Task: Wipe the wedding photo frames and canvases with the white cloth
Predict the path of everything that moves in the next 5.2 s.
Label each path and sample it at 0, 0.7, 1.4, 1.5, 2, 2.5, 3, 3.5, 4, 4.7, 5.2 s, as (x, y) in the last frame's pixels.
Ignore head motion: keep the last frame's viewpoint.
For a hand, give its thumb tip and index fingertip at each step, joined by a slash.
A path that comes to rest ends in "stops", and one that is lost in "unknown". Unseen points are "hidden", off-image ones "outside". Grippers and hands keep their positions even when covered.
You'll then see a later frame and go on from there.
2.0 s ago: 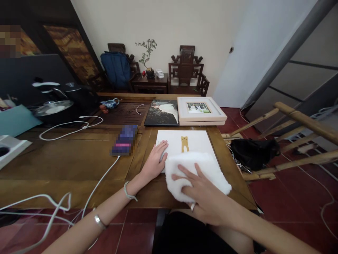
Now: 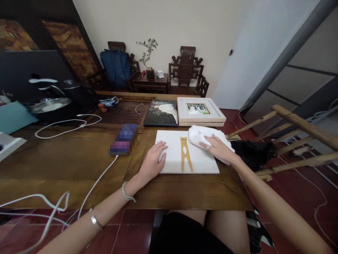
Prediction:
white fluffy cloth: (210, 140) (207, 139) (222, 178) (217, 165) (196, 144) (193, 162) (190, 140) (194, 170) (184, 137) (189, 136) (194, 133)
left hand: (165, 154)/(169, 148) (166, 154)/(169, 146) (166, 154)/(169, 145) (166, 154)/(169, 146) (166, 154)/(169, 146) (165, 154)/(170, 146) (165, 154)/(169, 146) (165, 154)/(169, 146) (161, 148)/(164, 140) (166, 154)/(169, 145) (166, 154)/(169, 145)
right hand: (201, 143)/(201, 145) (199, 140)/(200, 142) (221, 198)/(211, 197) (211, 178)/(207, 176) (186, 153)/(179, 149) (192, 178)/(184, 178) (181, 150)/(173, 145) (190, 191)/(176, 185) (170, 147)/(165, 141) (174, 140)/(175, 142) (182, 131)/(183, 134)

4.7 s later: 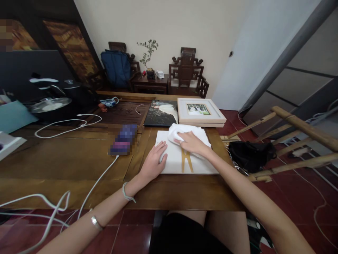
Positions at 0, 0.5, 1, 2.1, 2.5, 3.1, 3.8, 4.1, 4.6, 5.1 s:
white fluffy cloth: (190, 137) (194, 134) (222, 178) (220, 175) (202, 139) (198, 162) (194, 156) (195, 178) (188, 137) (191, 163)
right hand: (175, 140)/(175, 142) (182, 132)/(183, 134) (218, 195)/(213, 196) (216, 192)/(211, 190) (189, 139)/(187, 137) (202, 182)/(187, 179) (192, 176)/(177, 170) (193, 202)/(174, 195) (178, 147)/(170, 140) (187, 181)/(175, 176)

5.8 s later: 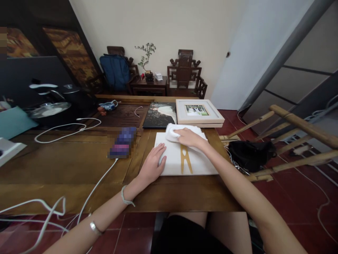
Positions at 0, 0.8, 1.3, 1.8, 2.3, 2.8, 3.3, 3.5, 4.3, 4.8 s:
white fluffy cloth: (186, 135) (214, 162) (204, 135) (218, 173) (205, 135) (219, 175) (200, 138) (193, 144) (189, 138) (192, 182)
right hand: (181, 138)/(173, 135) (221, 181)/(209, 179) (202, 139)/(196, 138) (225, 190)/(212, 182) (203, 137)/(197, 135) (229, 197)/(213, 195) (192, 144)/(186, 142) (186, 160)/(177, 154) (181, 148)/(173, 143) (181, 210)/(173, 202)

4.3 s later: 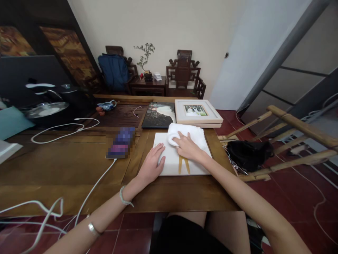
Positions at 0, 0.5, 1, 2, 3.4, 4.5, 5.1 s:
white fluffy cloth: (187, 138) (191, 182) (184, 139) (169, 134) (203, 135) (202, 134) (216, 171)
right hand: (179, 148)/(172, 143) (180, 210)/(171, 202) (172, 152)/(165, 146) (165, 137)/(159, 137) (201, 137)/(197, 139) (202, 136)/(198, 137) (224, 184)/(211, 182)

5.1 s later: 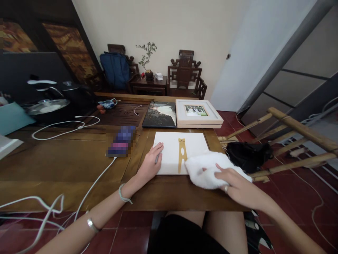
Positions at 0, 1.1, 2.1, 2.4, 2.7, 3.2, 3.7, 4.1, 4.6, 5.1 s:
white fluffy cloth: (215, 171) (190, 171) (188, 178) (183, 145) (176, 137) (187, 153) (167, 133) (203, 136) (216, 169) (203, 134)
left hand: (162, 154)/(166, 147) (161, 154)/(166, 146) (160, 155)/(165, 146) (161, 153)/(166, 146) (151, 144)/(155, 137) (160, 150)/(164, 144) (163, 155)/(165, 145) stops
right hand: (223, 184)/(210, 182) (189, 192)/(176, 189) (180, 200)/(168, 194) (179, 155)/(171, 153) (169, 150)/(160, 147) (189, 165)/(182, 168) (162, 135)/(158, 137) (200, 138)/(196, 140) (225, 185)/(212, 185) (201, 135)/(198, 137)

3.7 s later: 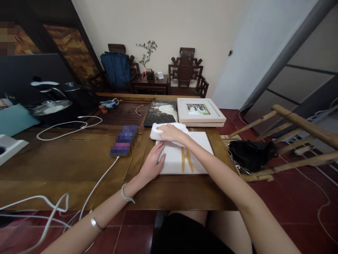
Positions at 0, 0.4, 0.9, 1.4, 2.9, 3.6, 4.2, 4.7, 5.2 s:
white fluffy cloth: (170, 133) (206, 135) (220, 168) (205, 133) (198, 179) (183, 135) (191, 148) (182, 134) (219, 167)
right hand: (165, 135)/(160, 136) (203, 137)/(198, 139) (229, 185)/(215, 184) (203, 134)/(200, 136) (203, 204)/(187, 202) (178, 143)/(172, 143) (188, 157)/(181, 159) (178, 137)/(172, 138) (226, 188)/(215, 188)

